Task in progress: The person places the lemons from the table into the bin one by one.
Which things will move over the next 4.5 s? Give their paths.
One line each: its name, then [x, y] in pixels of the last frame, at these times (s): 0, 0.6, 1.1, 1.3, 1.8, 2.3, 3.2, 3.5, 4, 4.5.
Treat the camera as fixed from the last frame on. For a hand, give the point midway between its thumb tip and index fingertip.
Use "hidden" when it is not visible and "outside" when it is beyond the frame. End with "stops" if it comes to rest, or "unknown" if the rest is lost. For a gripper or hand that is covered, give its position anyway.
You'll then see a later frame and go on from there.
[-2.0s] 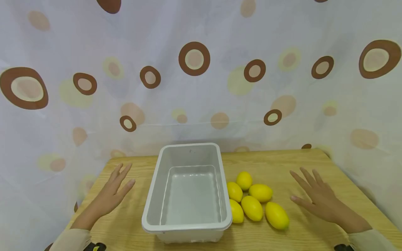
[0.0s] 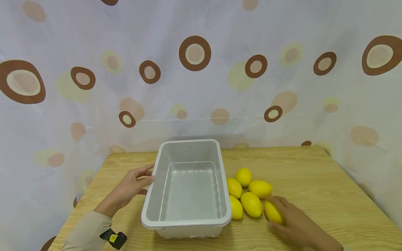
yellow lemon: [274, 213] [276, 212] [282, 205] [282, 199] [273, 180] [248, 161] [190, 149] [182, 158] [186, 164] [192, 165]
right hand: [268, 205] [270, 205] [277, 199] [277, 194] [267, 176] [244, 158] [191, 149] [185, 158] [191, 163] [198, 165]

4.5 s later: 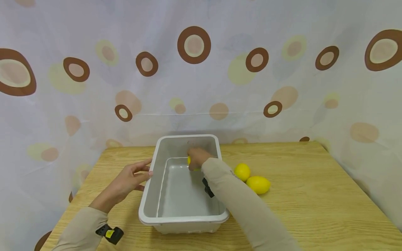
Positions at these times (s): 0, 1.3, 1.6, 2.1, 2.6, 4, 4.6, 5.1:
yellow lemon: [190, 161] hidden [200, 175] [200, 176] [204, 172] stops
right hand: [196, 160] [205, 169] [206, 168] [205, 170] [193, 163] [250, 175] [247, 194] [246, 196]

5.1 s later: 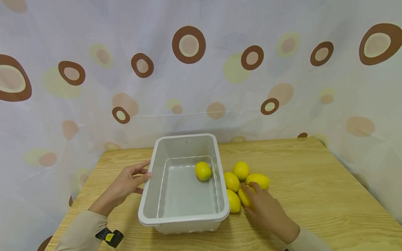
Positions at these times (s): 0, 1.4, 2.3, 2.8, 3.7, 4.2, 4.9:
yellow lemon: [246, 197] [254, 188] [228, 150] [200, 142] [179, 153] [180, 158] [181, 164]
right hand: [245, 194] [256, 187] [227, 149] [203, 141] [184, 153] [187, 159] [188, 165]

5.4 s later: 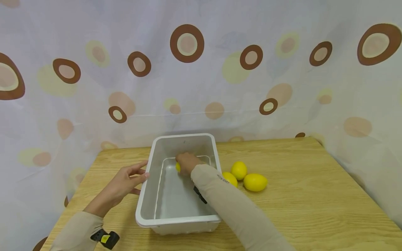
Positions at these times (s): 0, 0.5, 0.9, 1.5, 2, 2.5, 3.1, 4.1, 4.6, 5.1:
yellow lemon: [179, 167] [181, 168] [182, 169] [183, 169] [187, 182] stops
right hand: [185, 165] [187, 165] [188, 165] [188, 164] [177, 164] [169, 151] [218, 137] [254, 174] [253, 178] [254, 178]

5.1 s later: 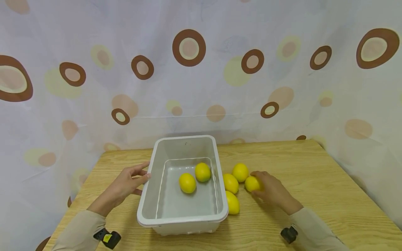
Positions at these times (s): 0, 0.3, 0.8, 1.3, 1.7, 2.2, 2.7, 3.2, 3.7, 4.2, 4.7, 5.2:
yellow lemon: [253, 184] [255, 185] [258, 180] [252, 157] [236, 146] [212, 138] [185, 140] [176, 153] [179, 158] [179, 162] [181, 164] [182, 165]
right hand: [254, 181] [256, 182] [259, 176] [251, 154] [237, 144] [214, 137] [189, 140] [181, 153] [185, 157] [185, 161] [187, 163] [188, 165]

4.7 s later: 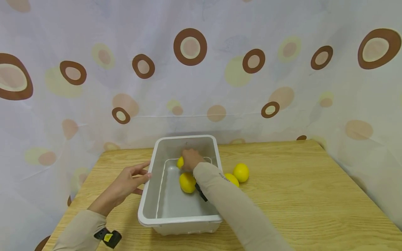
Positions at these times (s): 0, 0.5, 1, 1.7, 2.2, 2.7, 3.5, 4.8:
right hand: [188, 163] [189, 164] [191, 162] [188, 161] [177, 150] [201, 130] [243, 170] [228, 198]

